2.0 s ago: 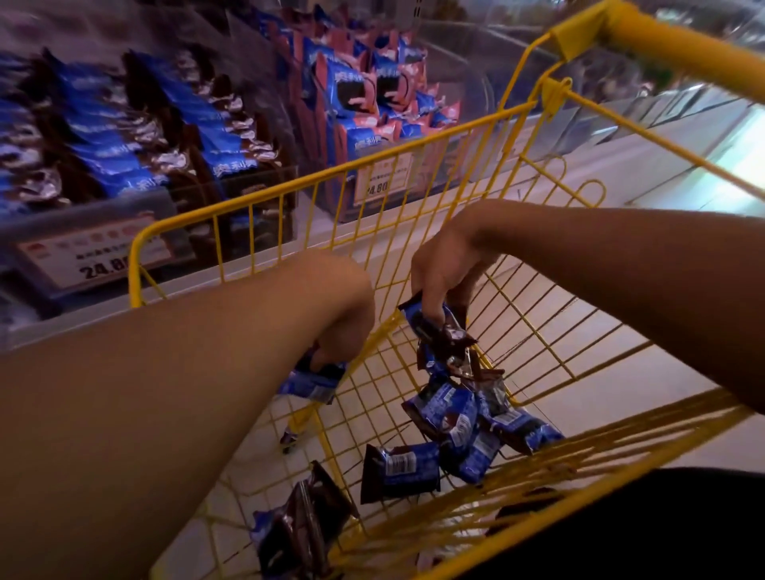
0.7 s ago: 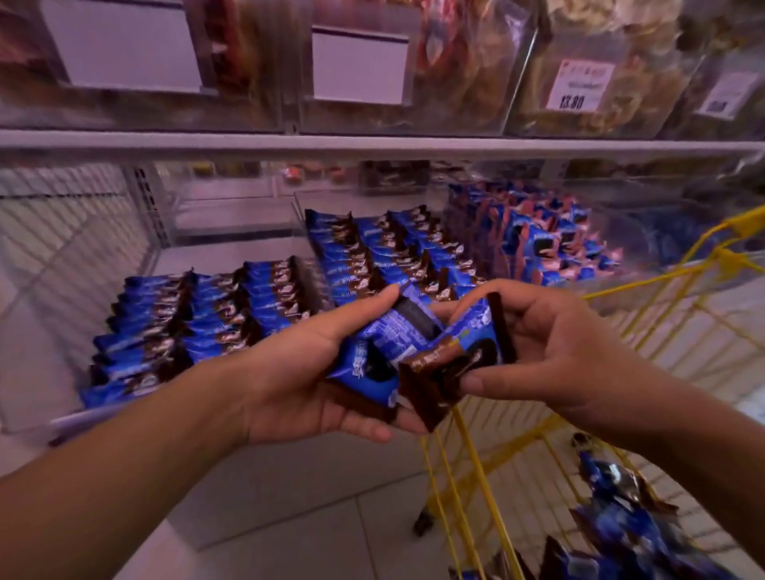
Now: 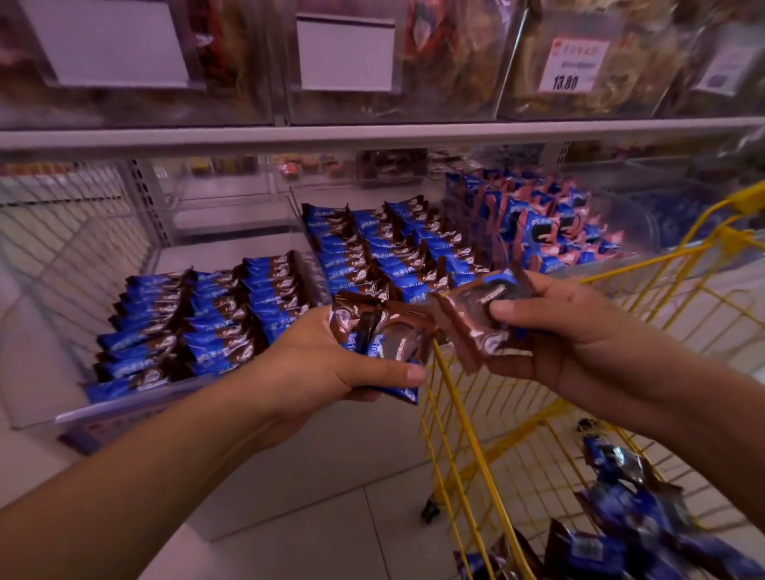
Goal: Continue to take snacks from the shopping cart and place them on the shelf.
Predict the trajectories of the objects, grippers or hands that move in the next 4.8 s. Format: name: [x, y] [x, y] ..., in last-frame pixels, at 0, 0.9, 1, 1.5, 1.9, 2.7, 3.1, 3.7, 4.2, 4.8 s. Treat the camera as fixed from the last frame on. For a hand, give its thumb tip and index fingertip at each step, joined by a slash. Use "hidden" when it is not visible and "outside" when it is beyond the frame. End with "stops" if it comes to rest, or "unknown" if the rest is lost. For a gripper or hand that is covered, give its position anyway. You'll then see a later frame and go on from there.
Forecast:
blue and brown snack packet: [359, 325] [362, 317] [358, 313] [285, 295] [192, 268] [201, 280] [207, 275] [230, 285] [273, 352] [270, 359]
bunch of blue and brown snack packets: [484, 317] [467, 321] [455, 317] [407, 387] [249, 295] [265, 332] [263, 323] [273, 344] hidden hidden
left hand: [428, 383]/[417, 336] [434, 351]/[443, 321] [433, 347]/[439, 330] [361, 321]/[382, 304] [231, 297]/[194, 280] [242, 320]/[236, 308] [239, 316]/[242, 301] [252, 306]/[246, 290] [257, 375]/[266, 352] [269, 364]/[253, 361]
right hand: [491, 316]/[463, 290] [471, 322]/[446, 316] [469, 320]/[455, 302] [396, 393]/[368, 311] [266, 297]/[262, 268] [283, 345]/[264, 302] [279, 321]/[271, 301] [231, 294]/[229, 246] [289, 355]/[278, 335] [302, 373]/[297, 369]

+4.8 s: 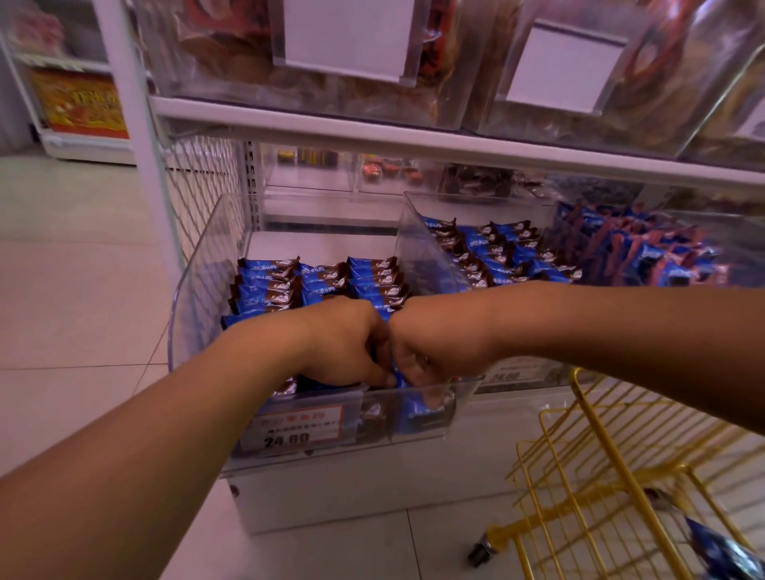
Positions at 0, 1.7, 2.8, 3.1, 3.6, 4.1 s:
blue and brown snack packet: hidden outside [572, 370] [537, 329] [547, 334] [409, 280]
bunch of blue and brown snack packets: hidden outside outside [721, 389] [688, 382] [582, 269]
left hand: [391, 380]/[380, 374] [638, 563]/[602, 554] [586, 317]/[605, 342] [573, 308]/[570, 303] [559, 299]/[591, 343] [416, 248]/[472, 277]
right hand: [430, 397]/[426, 392] outside outside/[736, 387] [712, 376]/[678, 355] [695, 376]/[664, 338] [575, 239]/[567, 232]

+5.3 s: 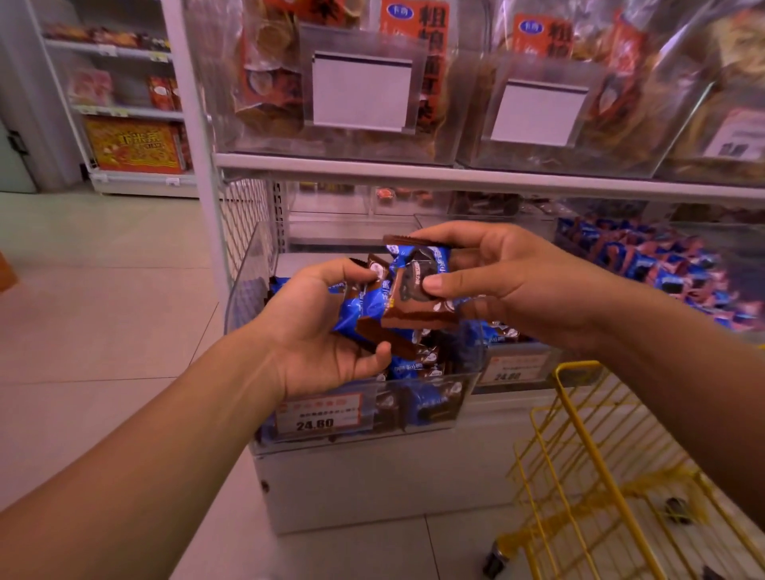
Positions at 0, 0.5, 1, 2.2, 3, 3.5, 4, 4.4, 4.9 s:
blue and brown snack packet: [362, 309] [367, 316] [367, 342] [293, 264] hidden hidden hidden hidden hidden
bunch of blue and brown snack packets: [416, 287] [436, 295] [411, 318] [278, 257] hidden hidden hidden hidden [349, 269]
blue and brown snack packet: outside outside outside outside outside outside outside [668, 402] [507, 349]
bunch of blue and brown snack packets: hidden hidden hidden hidden outside outside outside outside [699, 349]
left hand: [383, 284]/[412, 297] [393, 290]/[418, 299] [419, 304]/[433, 325] [288, 324]/[282, 305] [712, 448]/[662, 432] unknown
right hand: [427, 291]/[404, 246] [463, 307]/[429, 243] [438, 311]/[394, 258] [281, 290]/[294, 261] [735, 455]/[761, 452] unknown

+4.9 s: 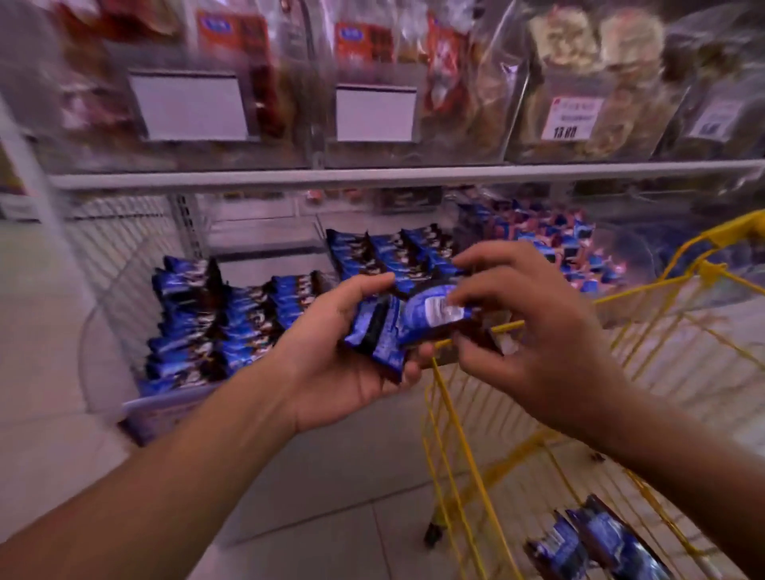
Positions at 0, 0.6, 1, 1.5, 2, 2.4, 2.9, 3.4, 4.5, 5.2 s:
blue and brown snack packet: [377, 332] [388, 321] [400, 329] [414, 334] [407, 335] [376, 356] [380, 314] [392, 375] [167, 316] [169, 308]
bunch of blue and brown snack packets: [440, 313] [517, 310] [494, 330] [521, 334] [496, 331] [475, 368] [471, 332] [446, 365] [166, 318] [169, 319]
left hand: [406, 290]/[442, 311] [438, 346]/[429, 292] [460, 363]/[445, 310] [429, 343]/[412, 303] [427, 297]/[443, 303] [419, 303]/[447, 348] [425, 332]/[414, 300] [425, 334]/[456, 358] [118, 324]/[101, 305] [122, 307]/[106, 293]
right hand: [459, 331]/[452, 297] [517, 298]/[499, 274] [469, 369]/[456, 313] [521, 377]/[509, 315] [483, 335]/[492, 294] [469, 370]/[465, 353] [486, 337]/[475, 293] [458, 366]/[439, 320] [156, 323]/[183, 291] [149, 321]/[163, 271]

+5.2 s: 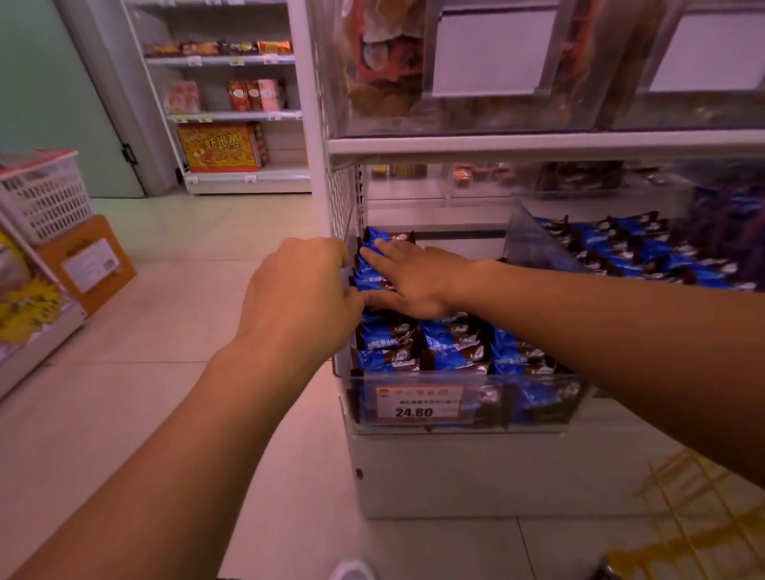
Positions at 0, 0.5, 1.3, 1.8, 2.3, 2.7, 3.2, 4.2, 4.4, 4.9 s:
left hand: [360, 280]/[344, 264] outside outside outside outside [763, 330]/outside [761, 321]/outside outside outside outside
right hand: [361, 296]/[366, 246] outside outside outside outside outside outside outside outside outside

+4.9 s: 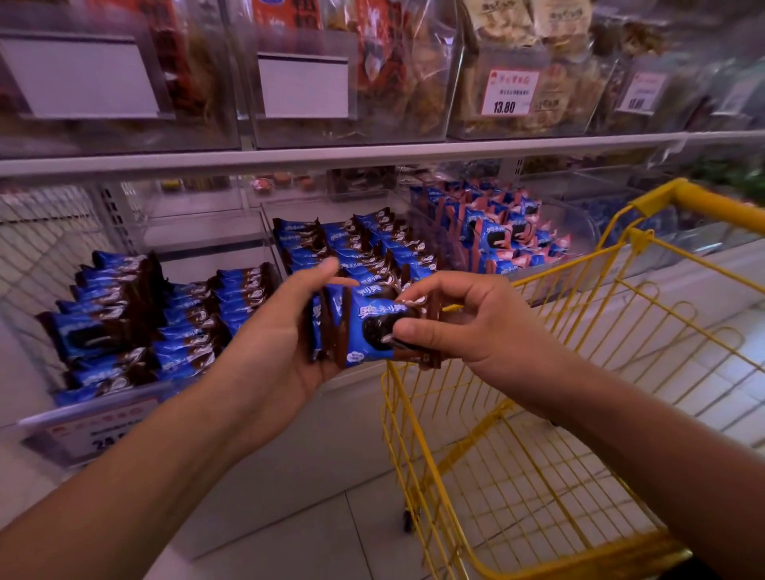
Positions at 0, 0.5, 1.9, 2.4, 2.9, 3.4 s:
blue and brown snack packet: [332, 317] [244, 290] hidden hidden hidden hidden
bunch of blue and brown snack packets: [388, 326] [259, 296] hidden hidden hidden hidden
clear plastic snack bin with price tag: [155, 338] [155, 338] [155, 338] [161, 330] [166, 308] [166, 318]
left hand: [349, 274]/[367, 284] [256, 280]/[256, 261] [86, 333]/[81, 332] [108, 403]/[103, 401] [137, 369]/[150, 363] [150, 385]/[138, 376]
right hand: [406, 329]/[400, 307] [260, 322]/[240, 267] [111, 321]/[122, 291] [235, 362]/[233, 364] [232, 345]/[229, 342] [241, 358]/[237, 361]

